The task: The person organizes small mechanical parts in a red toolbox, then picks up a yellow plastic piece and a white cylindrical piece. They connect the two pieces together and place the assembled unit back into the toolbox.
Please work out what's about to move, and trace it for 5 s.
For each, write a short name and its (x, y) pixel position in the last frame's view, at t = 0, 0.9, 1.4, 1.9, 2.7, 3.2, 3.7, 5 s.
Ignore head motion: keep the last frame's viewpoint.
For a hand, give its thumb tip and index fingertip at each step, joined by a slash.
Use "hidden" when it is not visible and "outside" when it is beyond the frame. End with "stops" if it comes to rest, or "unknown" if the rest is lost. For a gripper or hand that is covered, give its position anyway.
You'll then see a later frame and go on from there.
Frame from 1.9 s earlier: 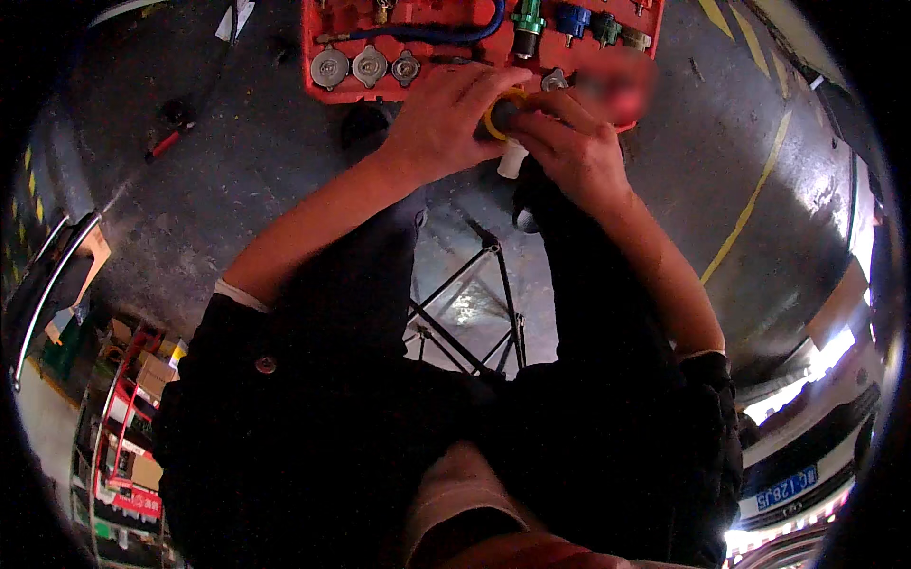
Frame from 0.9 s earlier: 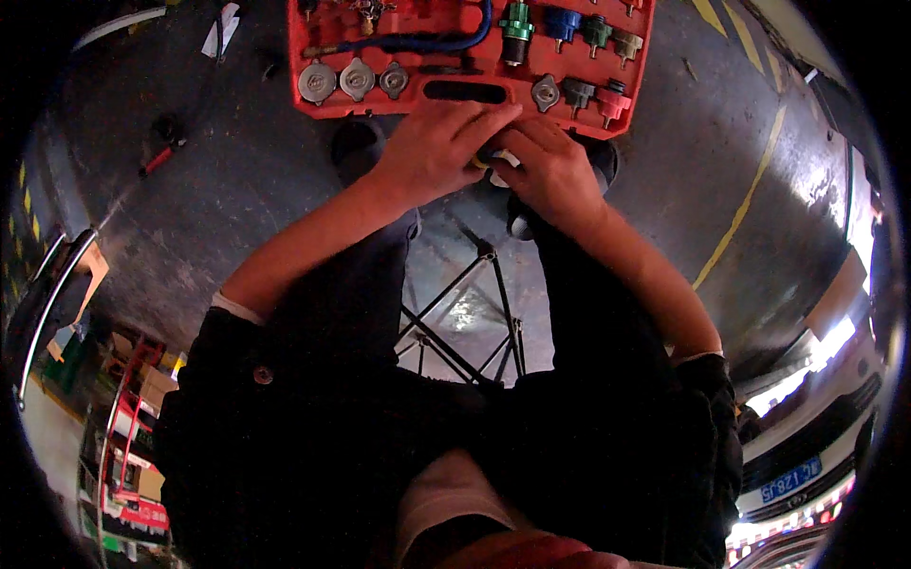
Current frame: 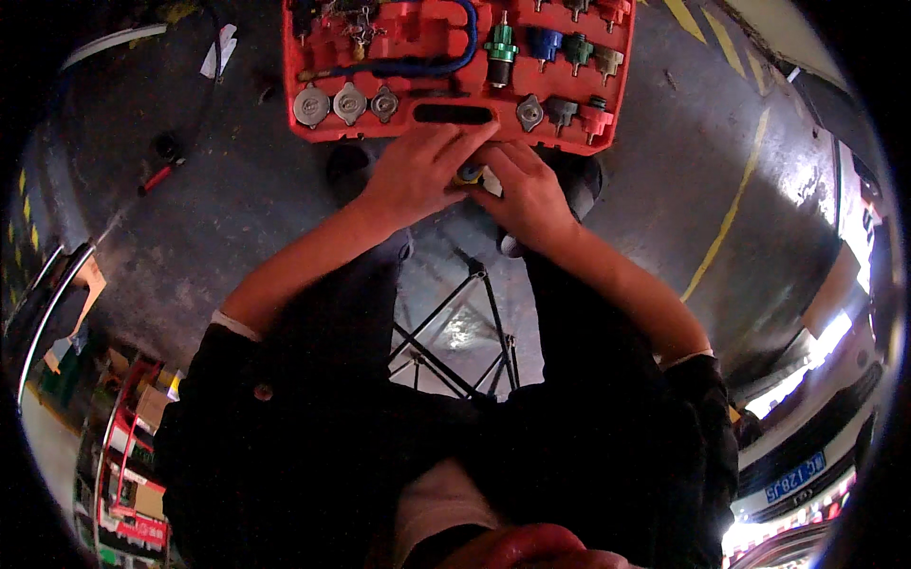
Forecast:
yellow plastic tube adapter: (464, 179) (459, 185) (445, 153) (430, 120) (463, 138) stops
gray-blue plug with metal stem: (470, 171) (470, 174) (489, 158) (506, 144) (514, 140) (519, 144) (513, 145) (508, 143)
left hand: (460, 189)/(495, 126) (455, 193)/(490, 131) (455, 182)/(495, 150) (407, 115)/(407, 86) (432, 141)/(454, 126) (434, 150)/(457, 127) (441, 156)/(457, 124) (445, 161)/(441, 107)
right hand: (480, 192)/(476, 159) (484, 187)/(476, 160) (499, 153)/(477, 143) (516, 147)/(502, 123) (506, 165)/(514, 120) (516, 164)/(521, 120) (532, 151)/(522, 127) (510, 164)/(516, 133)

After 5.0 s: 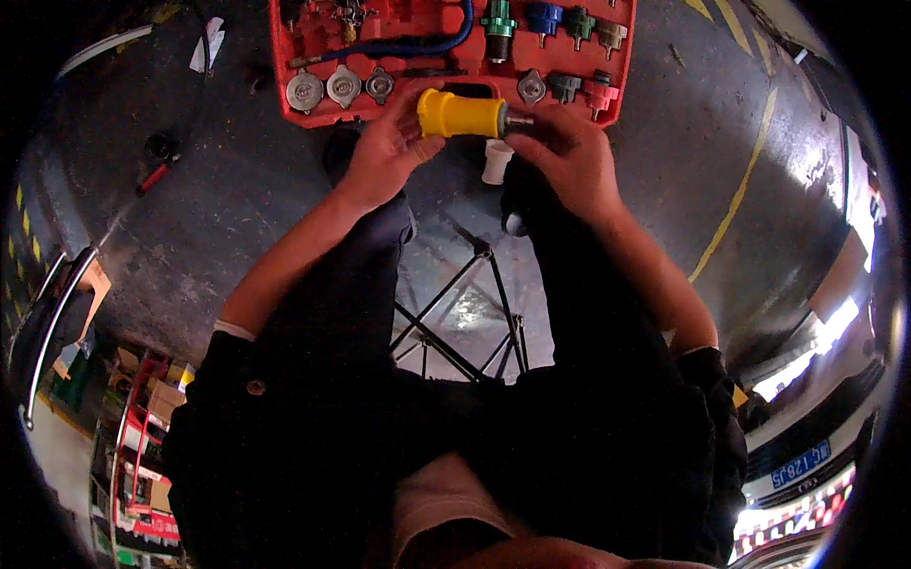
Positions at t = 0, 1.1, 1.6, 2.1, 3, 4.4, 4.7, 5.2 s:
yellow plastic tube adapter: (461, 115) (435, 116) (451, 132) (458, 139) (461, 148) stops
white plastic tube adapter: (497, 162) (508, 147) (528, 144) (524, 151) (522, 159) (517, 167) (525, 165) (504, 170)
gray-blue plug with metal stem: (510, 119) (478, 116) (496, 140) hidden hidden hidden hidden (489, 151)
left hand: (444, 141)/(437, 85) (421, 138)/(411, 89) (430, 154)/(426, 98) (440, 161)/(438, 106) (444, 177)/(450, 121) (445, 181)/(456, 126) (443, 182)/(456, 126) (453, 179)/(463, 124)
right hand: (512, 141)/(517, 109) (517, 175)/(519, 155) (520, 166)/(526, 102) (509, 176)/(504, 108) (512, 183)/(507, 129) (519, 190)/(506, 138) (516, 190)/(510, 134) (518, 195)/(506, 141)

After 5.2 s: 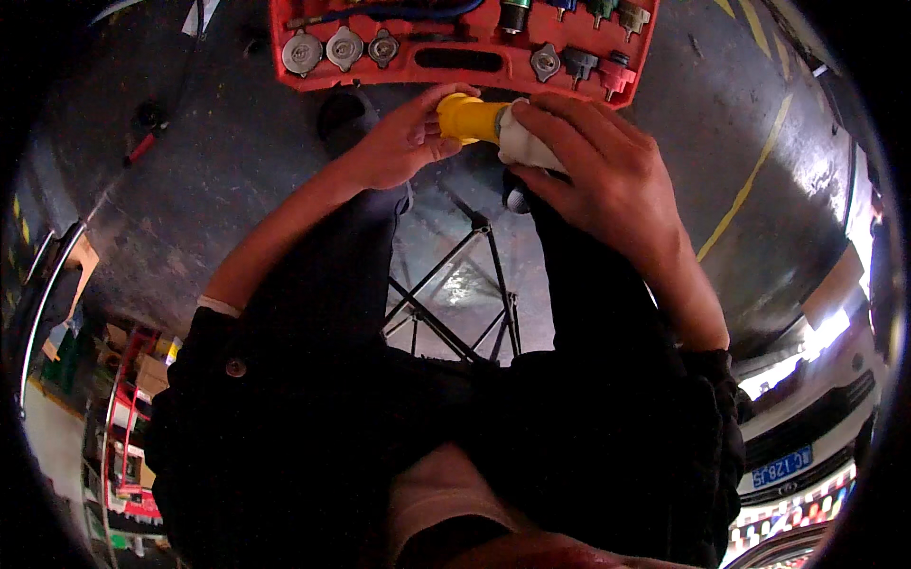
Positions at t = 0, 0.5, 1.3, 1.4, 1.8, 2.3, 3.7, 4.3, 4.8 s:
yellow plastic tube adapter: (470, 119) (456, 115) (472, 110) (475, 112) (451, 103) (451, 130) (436, 122) (436, 125) (429, 120)
white plastic tube adapter: (530, 141) (583, 115) (571, 125) (573, 131) (590, 136) (533, 153) (521, 112) (519, 117) (533, 117)
gray-blue plug with metal stem: (500, 122) (488, 107) (519, 116) (522, 121) (535, 109) (482, 107) (478, 119) (480, 129) (485, 121)
left hand: (459, 149)/(473, 92) (456, 148)/(470, 87) (458, 144)/(461, 81) (458, 146)/(463, 82) (442, 121)/(441, 66) (481, 146)/(482, 97) (470, 134)/(466, 105) (465, 135)/(460, 88) (468, 131)/(461, 107)
right hand: (532, 171)/(526, 111) (591, 113)/(582, 66) (536, 141)/(549, 111) (534, 140)/(545, 114) (553, 127)/(562, 109) (499, 130)/(500, 123) (545, 102)/(526, 85) (534, 110)/(524, 83) (549, 117)/(542, 89)

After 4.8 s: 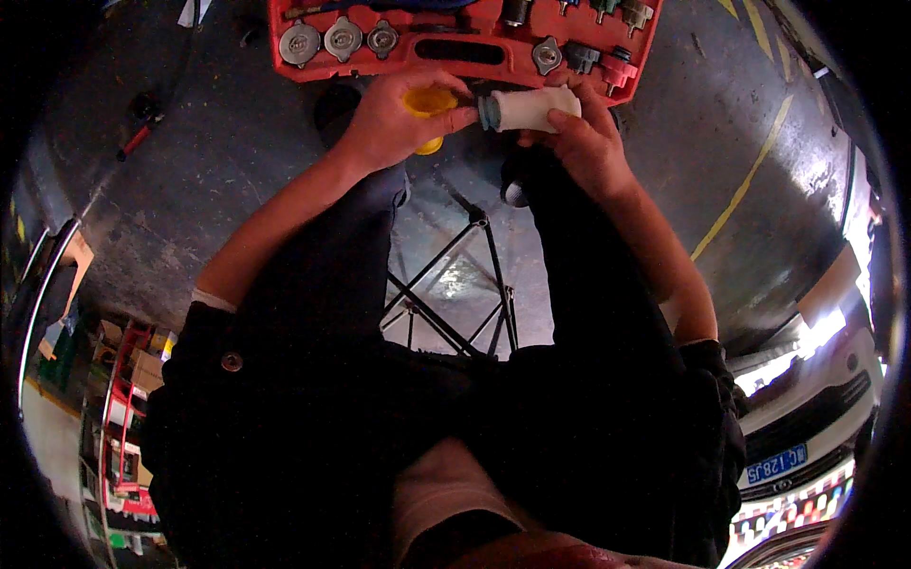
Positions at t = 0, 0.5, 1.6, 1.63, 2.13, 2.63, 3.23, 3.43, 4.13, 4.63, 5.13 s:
yellow plastic tube adapter: (430, 111) (429, 133) hidden hidden (452, 354) (455, 342) (459, 327) (462, 332) (476, 351) (433, 373) (410, 359)
white plastic tube adapter: (535, 110) (533, 123) (695, 440) (702, 443) (667, 404) (686, 315) (694, 330) (681, 319) (697, 336) (671, 338) (595, 324)
gray-blue plug with metal stem: (487, 112) (485, 125) (568, 409) (576, 419) (570, 338) (596, 313) (602, 286) (586, 287) (618, 333) (581, 321) (553, 281)
left hand: (469, 122)/(463, 98) (467, 133)/(465, 122) (522, 420)/(504, 381) (529, 430)/(519, 395) (524, 360)/(561, 284) (530, 318)/(566, 292) (555, 322)/(547, 254) (541, 311)/(557, 244) (572, 357)/(591, 299) (536, 351)/(673, 322) (517, 309)/(708, 320)
right hand: (552, 110)/(545, 81) (530, 131)/(533, 99) (672, 491)/(770, 373) (673, 493)/(771, 378) (622, 433)/(706, 355) (680, 344)/(703, 256) (703, 355)/(716, 269) (664, 348)/(693, 257) (704, 366)/(713, 270) (667, 374)/(696, 270) (562, 364)/(620, 257)

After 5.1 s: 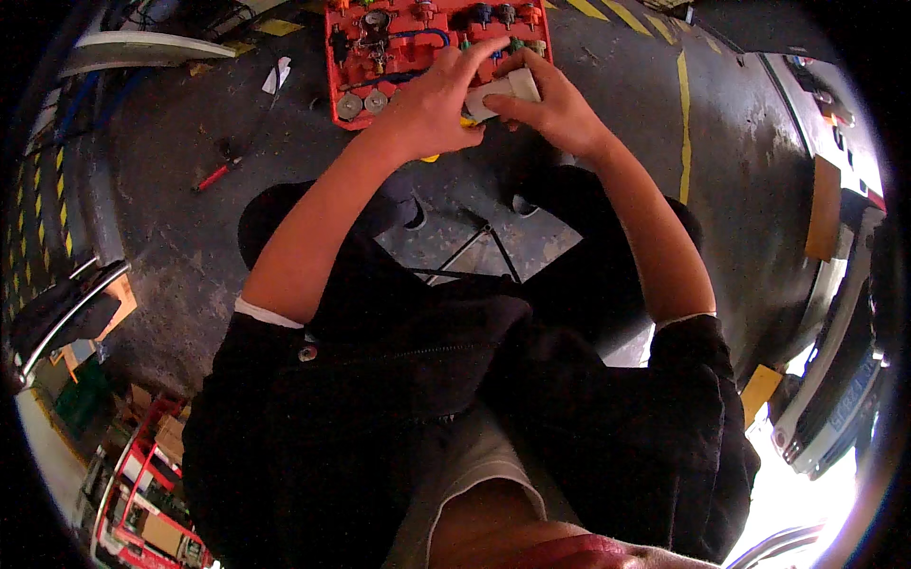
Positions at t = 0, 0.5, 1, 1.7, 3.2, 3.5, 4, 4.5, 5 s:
yellow plastic tube adapter: (431, 155) (456, 87) (471, 74) (478, 77) (474, 88) (472, 87) (444, 57) (468, 56) (472, 58)
white plastic tube adapter: (503, 95) (517, 82) (556, 61) (554, 64) (517, 73) (519, 67) (552, 61) (513, 86) (518, 89)
gray-blue plug with metal stem: (477, 85) (466, 85) (475, 70) (479, 72) (479, 77) (478, 78) (444, 37) hidden hidden
left hand: (480, 126)/(501, 41) (492, 120)/(472, 67) (508, 106)/(496, 32) (508, 105)/(494, 45) (506, 107)/(490, 56) (508, 107)/(494, 50) (478, 49)/(458, 31) (473, 45)/(468, 17) (481, 50)/(464, 18)
right hand: (491, 101)/(498, 73) (502, 84)/(515, 62) (557, 55)/(548, 36) (545, 67)/(548, 41) (518, 90)/(519, 37) (528, 81)/(527, 33) (546, 67)/(554, 28) (494, 112)/(505, 62) (495, 111)/(514, 57)

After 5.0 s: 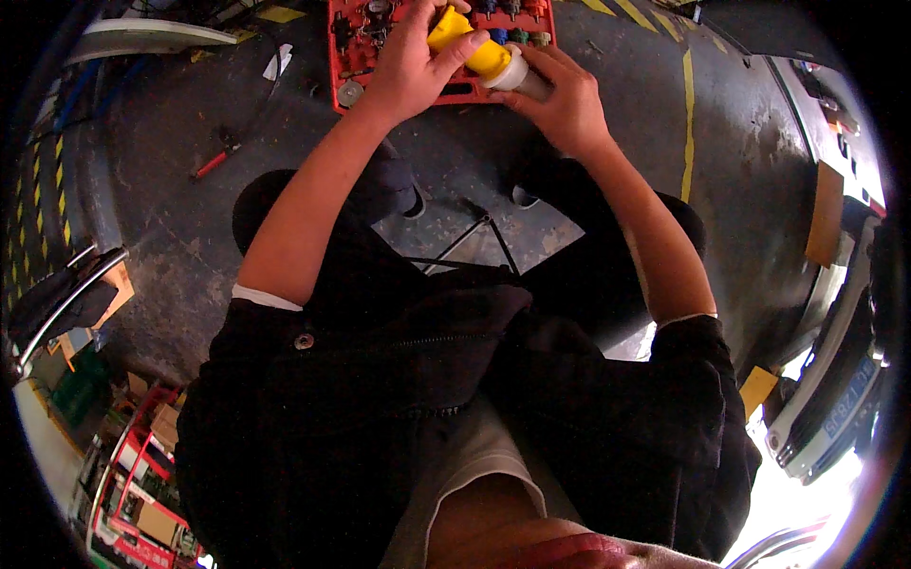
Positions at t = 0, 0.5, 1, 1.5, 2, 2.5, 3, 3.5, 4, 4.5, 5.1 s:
yellow plastic tube adapter: (471, 44) (446, 36) (448, 50) (462, 51) (482, 58) (510, 40) (502, 79) (517, 95) (510, 91) (499, 81) (459, 47)
white plastic tube adapter: (518, 77) (530, 62) (538, 57) (533, 77) (552, 70) (571, 71) (587, 62) (555, 61) (550, 61) stops
gray-blue plug with metal stem: hidden hidden (437, 33) (442, 39) (447, 46) (453, 54) (466, 71) (487, 91) (482, 89) (474, 82) hidden
left hand: (481, 36)/(464, 4) (450, 18)/outside (474, 55)/(450, 21) (436, 19)/(463, 23) (451, 28)/(479, 35) (488, 50)/(496, 36) (508, 103)/(490, 54) (530, 126)/(511, 73) (522, 122)/(504, 69) (514, 112)/(496, 56) (479, 57)/(446, 34)
right hand: (494, 99)/(515, 45) (503, 84)/(527, 39) (526, 64)/(535, 34) (522, 82)/(512, 36) (518, 79)/(530, 27) (547, 47)/(546, 29) (581, 35)/(566, 31) (562, 62)/(545, 24) (542, 59)/(528, 29) (555, 56)/(545, 23) (529, 67)/(528, 27)

